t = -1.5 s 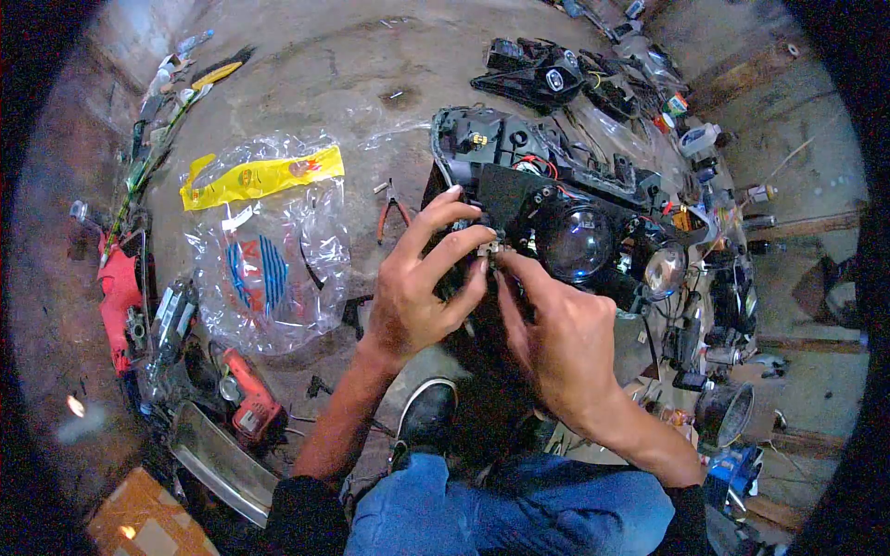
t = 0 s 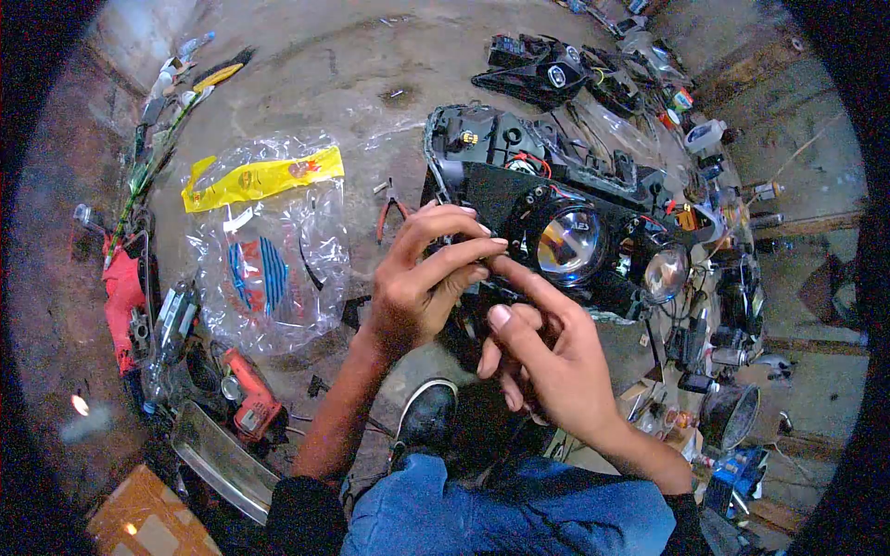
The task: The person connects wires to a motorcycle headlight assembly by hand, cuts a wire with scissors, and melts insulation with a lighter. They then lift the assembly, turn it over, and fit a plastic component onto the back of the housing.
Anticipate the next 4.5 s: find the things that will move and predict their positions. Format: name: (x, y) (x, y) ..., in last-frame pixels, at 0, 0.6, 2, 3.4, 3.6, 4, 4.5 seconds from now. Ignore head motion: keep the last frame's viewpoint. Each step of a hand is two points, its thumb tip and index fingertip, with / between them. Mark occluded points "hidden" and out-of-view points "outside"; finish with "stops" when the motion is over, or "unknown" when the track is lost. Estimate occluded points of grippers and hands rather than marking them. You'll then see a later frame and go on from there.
black dual-lens headlight assembly: (553, 215) (553, 215) (553, 215) (608, 248) (549, 224) (570, 237) (577, 249)
left hand: (481, 267)/(497, 245) (477, 267)/(489, 238) (462, 273)/(464, 223) (468, 290)/(438, 258) (470, 309)/(447, 286) (501, 321)/(482, 308) (452, 328)/(448, 294)
right hand: (494, 316)/(487, 270) (487, 343)/(503, 265) (507, 401)/(488, 311) (728, 272)/(692, 239) (737, 291)/(730, 264) (654, 370)/(663, 356) (646, 329)/(661, 324)

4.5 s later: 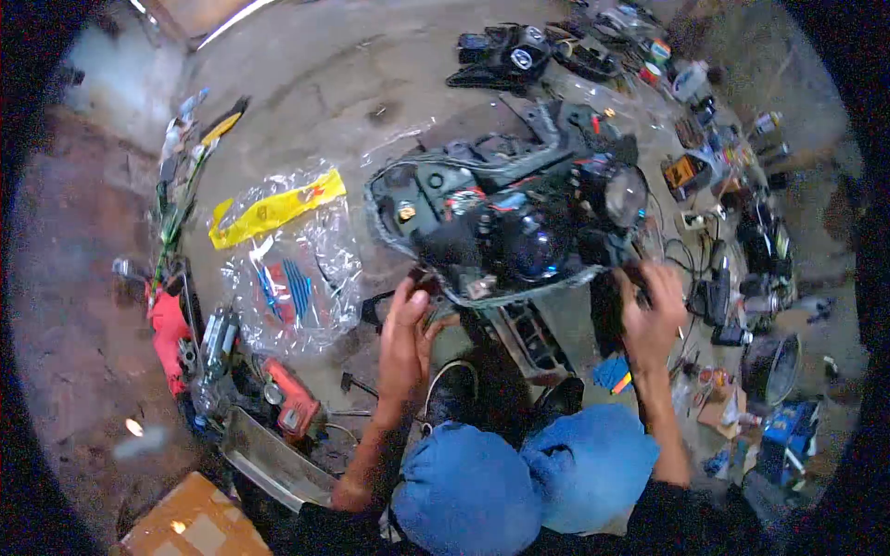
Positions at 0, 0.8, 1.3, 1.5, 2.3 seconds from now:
black dual-lens headlight assembly: (512, 208) (457, 218) (445, 216) (447, 216) (465, 213)
left hand: (413, 295)/(420, 272) (459, 317)/(438, 275) (459, 305)/(453, 272) stops
right hand: (624, 277)/(637, 268) (491, 314)/(486, 295) (504, 324)/(474, 286) (503, 324)/(475, 287) (504, 327)/(494, 291)

